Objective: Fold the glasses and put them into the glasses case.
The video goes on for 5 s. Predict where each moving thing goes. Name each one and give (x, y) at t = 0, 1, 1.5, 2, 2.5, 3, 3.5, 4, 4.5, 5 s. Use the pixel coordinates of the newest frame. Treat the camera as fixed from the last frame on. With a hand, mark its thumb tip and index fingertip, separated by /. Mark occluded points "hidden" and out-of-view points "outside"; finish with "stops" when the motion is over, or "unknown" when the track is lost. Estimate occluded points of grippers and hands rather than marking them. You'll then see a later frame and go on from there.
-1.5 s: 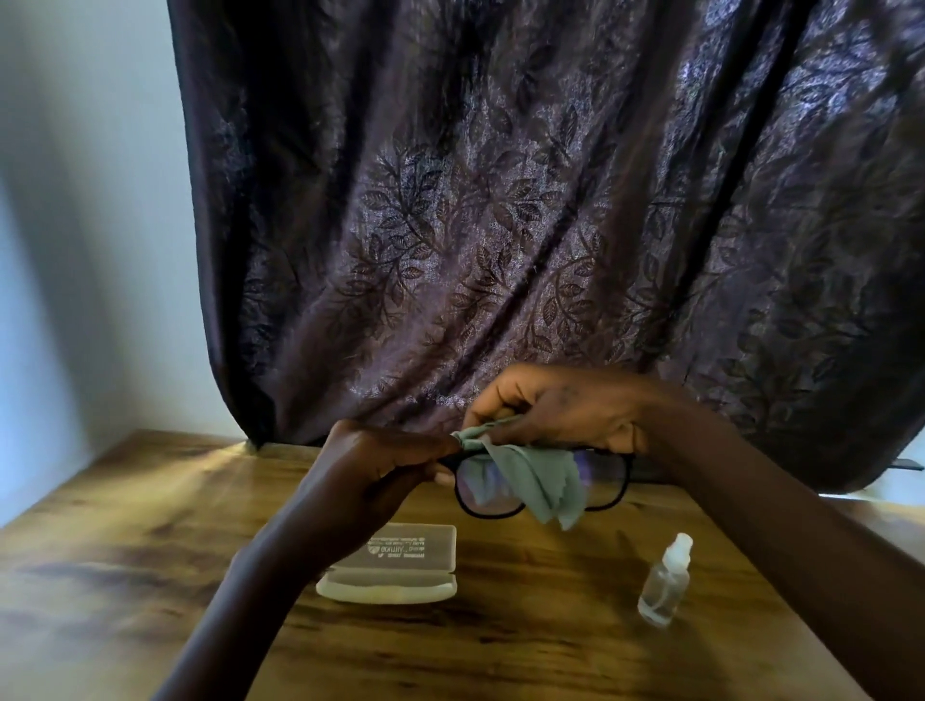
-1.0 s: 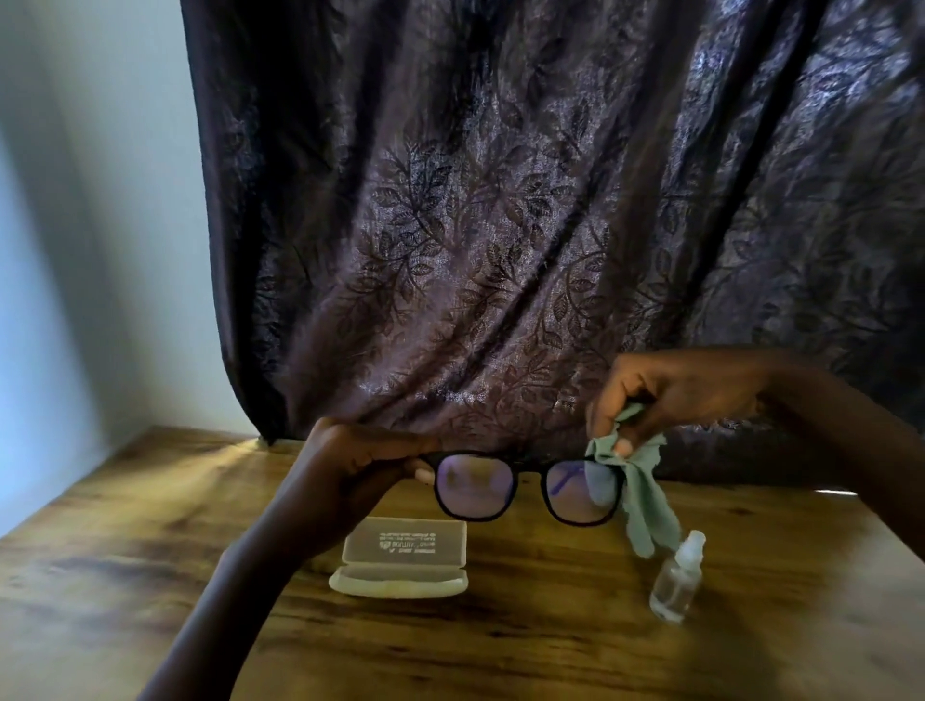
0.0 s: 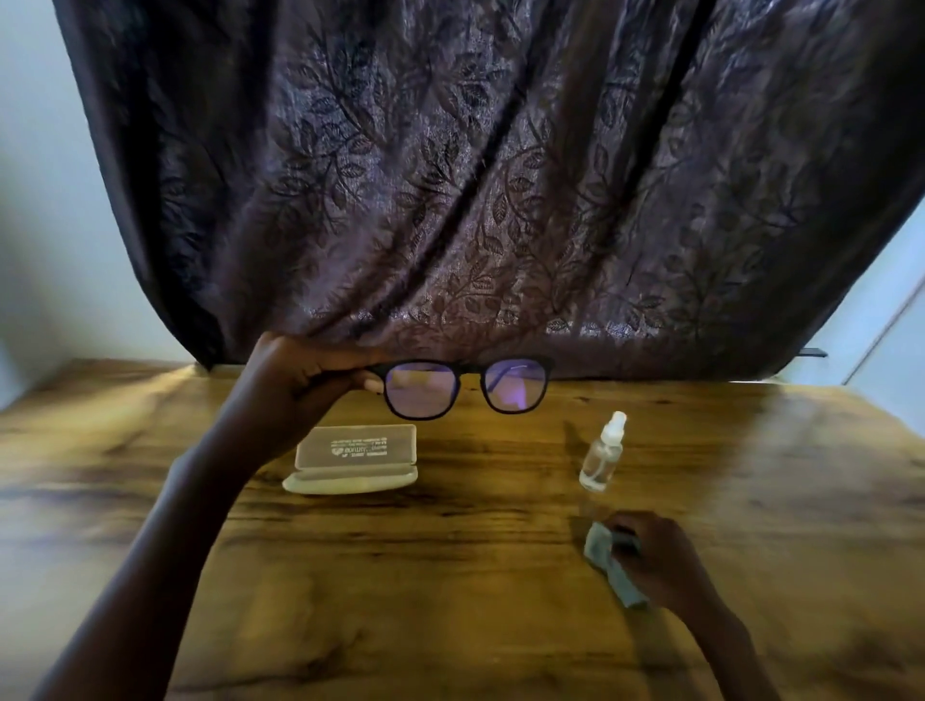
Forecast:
black-framed glasses: (467, 386) (472, 440) (464, 462) (463, 452) (468, 454) (466, 438) (466, 439) (461, 438) (462, 428) (471, 424)
left hand: (391, 376)/(388, 332) (396, 434)/(407, 392) (369, 429)/(376, 400) (402, 436)/(398, 425) (383, 519)/(423, 475) (385, 468)/(415, 433) (396, 447)/(423, 414) (385, 455)/(412, 428) (397, 431)/(408, 422) (417, 430)/(409, 408)
right hand: (613, 541)/(599, 534) (532, 392)/(540, 416) (528, 397)/(533, 426) (546, 401)/(538, 426) (542, 407)/(532, 423) (528, 392)/(546, 387) (502, 407)/(492, 411) (505, 420)/(481, 417) (513, 443)/(513, 404) (538, 428)/(533, 394)

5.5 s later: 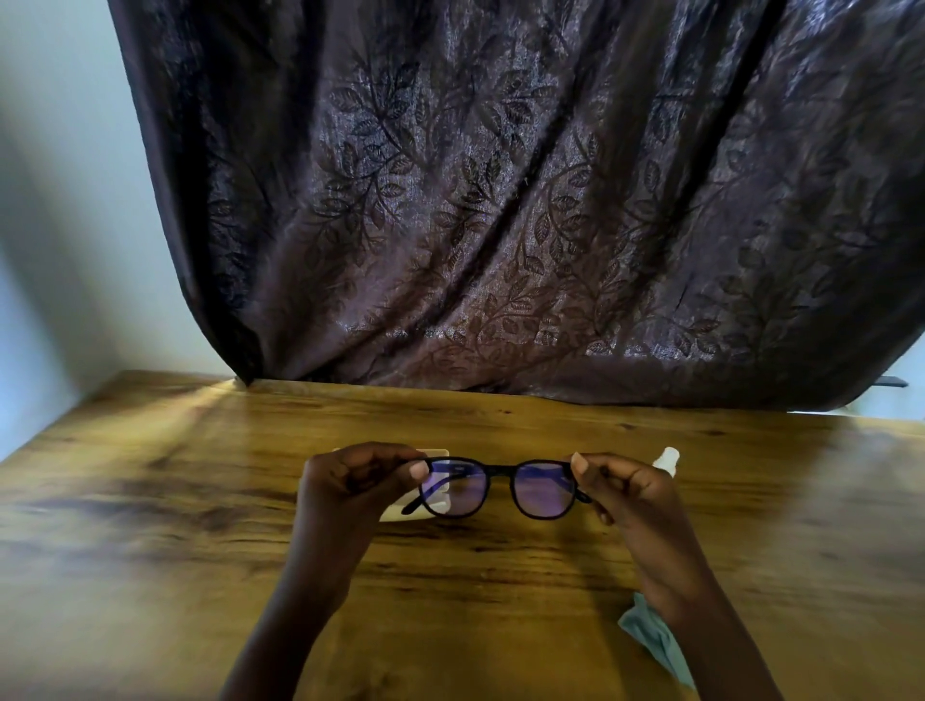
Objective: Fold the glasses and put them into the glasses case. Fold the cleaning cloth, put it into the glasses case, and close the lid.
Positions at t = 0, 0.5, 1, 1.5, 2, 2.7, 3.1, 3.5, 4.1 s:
black-framed glasses: (499, 486) (395, 444) (363, 484) (350, 495) (365, 497) (520, 500) (525, 505) (573, 509) (573, 509)
light green cleaning cloth: (653, 636) (653, 636) (653, 636) (653, 636) (653, 636) (653, 636) (653, 636) (653, 636) (671, 623)
translucent plastic glasses case: (410, 489) (410, 489) (410, 489) (410, 489) (385, 491) (511, 494) (512, 497) (529, 482) (529, 482)
left hand: (423, 470)/(428, 453) (361, 432)/(362, 421) (344, 472)/(338, 474) (332, 489)/(333, 487) (348, 509)/(342, 491) (448, 507)/(445, 491) (443, 507)/(439, 490) (427, 501)/(422, 489) (473, 560)/(468, 531)
right hand: (571, 461)/(559, 464) (483, 423)/(480, 428) (437, 461)/(447, 474) (427, 487)/(439, 493) (452, 498)/(462, 483) (564, 499)/(561, 484) (568, 501)/(565, 483) (589, 511)/(583, 489) (637, 603)/(636, 597)

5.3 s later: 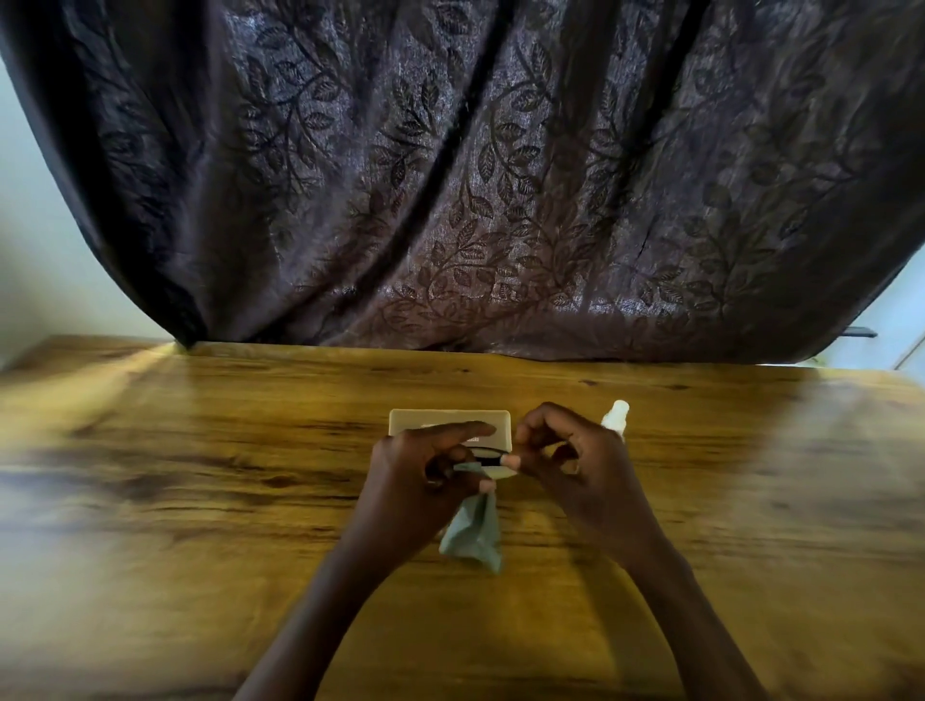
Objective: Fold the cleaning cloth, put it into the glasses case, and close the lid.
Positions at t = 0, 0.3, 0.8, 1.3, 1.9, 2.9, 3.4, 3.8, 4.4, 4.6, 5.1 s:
light green cleaning cloth: (473, 526) (474, 519) (482, 508) (474, 404) (465, 229) (452, 253) (465, 239) (458, 234) (452, 226) (462, 218) (467, 203)
left hand: (491, 480)/(496, 423) (476, 469)/(486, 420) (457, 474)/(471, 435) (411, 374)/(399, 391) (389, 166)/(387, 166) (451, 183)/(443, 175) (440, 179)/(443, 165) (436, 170)/(436, 154) (429, 162)/(431, 157) (435, 161)/(438, 145) (425, 149)/(476, 187)
right hand: (493, 456)/(507, 445) (479, 488)/(477, 453) (488, 465)/(503, 463) (511, 349)/(529, 345) (533, 175)/(542, 177) (480, 151)/(464, 180) (478, 213)/(484, 200) (479, 166)/(489, 172) (479, 159)/(472, 167) (484, 149)/(484, 143) (488, 113)/(481, 118)

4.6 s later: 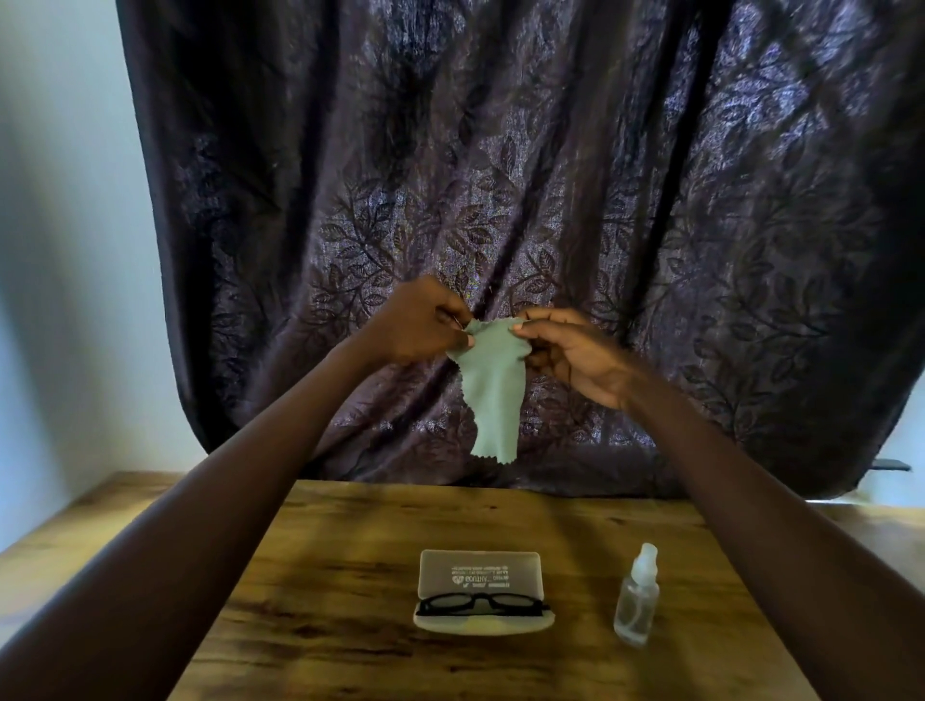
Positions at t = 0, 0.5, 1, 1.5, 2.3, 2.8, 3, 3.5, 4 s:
light green cleaning cloth: (493, 387) (497, 380) (498, 387) (496, 368) (505, 377) (505, 383) (509, 375) (502, 392) (514, 365)
left hand: (469, 339)/(471, 327) (463, 335)/(502, 357) (499, 376)/(506, 363) (463, 340)/(484, 312) (476, 351)/(490, 325) (460, 346)/(489, 356) (484, 364)/(489, 347) (481, 384)/(489, 357) (490, 364)/(477, 262)
right hand: (507, 330)/(507, 328) (509, 307)/(504, 314) (509, 359)/(497, 312) (504, 335)/(571, 239) (531, 357)/(532, 330) (537, 363)/(529, 352) (538, 353)/(534, 350) (534, 369)/(518, 353) (526, 385)/(534, 310)

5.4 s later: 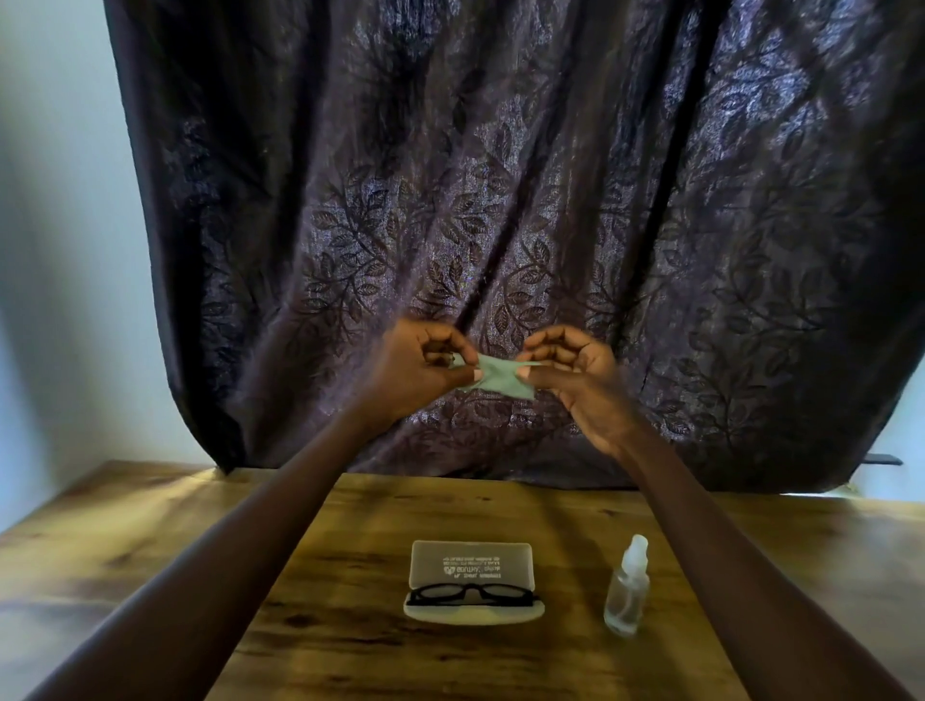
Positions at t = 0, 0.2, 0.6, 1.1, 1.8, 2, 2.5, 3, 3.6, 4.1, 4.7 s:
black-framed glasses: (471, 594) (471, 594) (471, 594) (471, 594) (471, 594) (471, 594) (471, 594) (471, 594) (454, 622) (455, 608) (446, 603)
light green cleaning cloth: (500, 376) (496, 382) (490, 393) (476, 446) (466, 573) (471, 584) (471, 607) (468, 605) (471, 606) (468, 600) (465, 608)
left hand: (478, 379)/(474, 370) (475, 380)/(472, 369) (472, 394)/(468, 383) (461, 447)/(461, 434) (443, 564)/(446, 552) (443, 572)/(449, 558) (444, 604)/(445, 597) (440, 599)/(442, 571) (431, 601)/(419, 556) (410, 588)/(398, 542) (408, 599)/(415, 556)
right hand: (520, 375)/(525, 348) (513, 379)/(516, 344) (510, 378)/(514, 353) (491, 430)/(500, 410) (478, 563)/(481, 526) (482, 575)/(483, 540) (491, 593)/(494, 576) (492, 592)/(494, 589) (505, 591)/(535, 535) (523, 585)/(539, 539) (508, 682)/(526, 554)

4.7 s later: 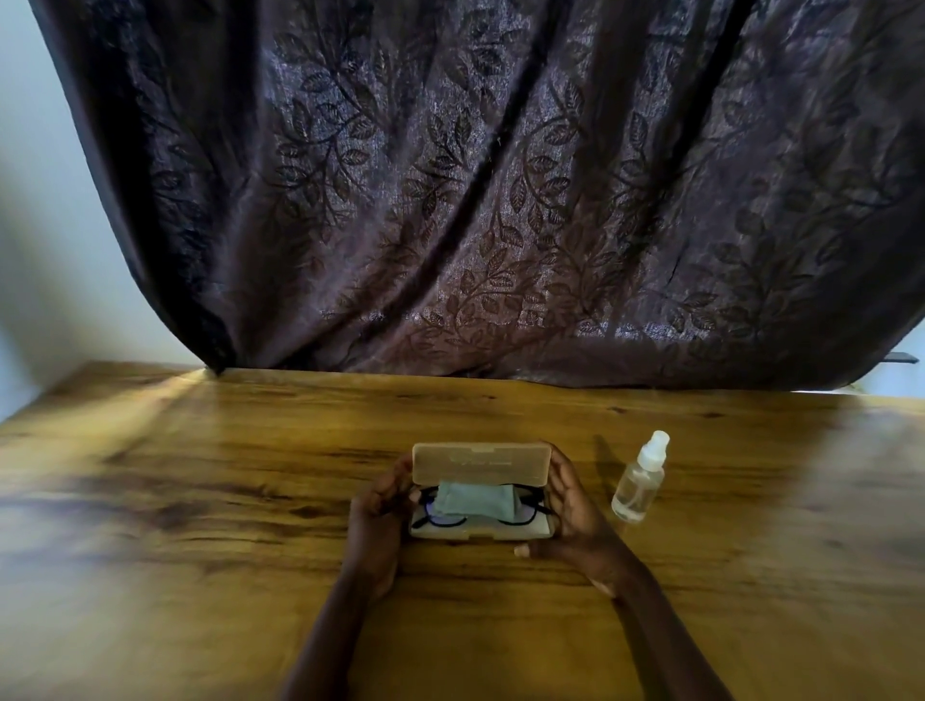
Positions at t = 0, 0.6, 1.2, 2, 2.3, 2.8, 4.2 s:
left hand: (417, 493)/(423, 453) (425, 493)/(432, 460) (434, 520)/(426, 464) (434, 512)/(429, 464) (433, 509)/(428, 463) (431, 516)/(431, 471) (452, 508)/(427, 459)
right hand: (518, 564)/(536, 450) (520, 545)/(539, 456) (517, 531)/(529, 466) (528, 515)/(529, 475) (532, 509)/(531, 475) (523, 524)/(529, 483) (589, 498)/(592, 486)

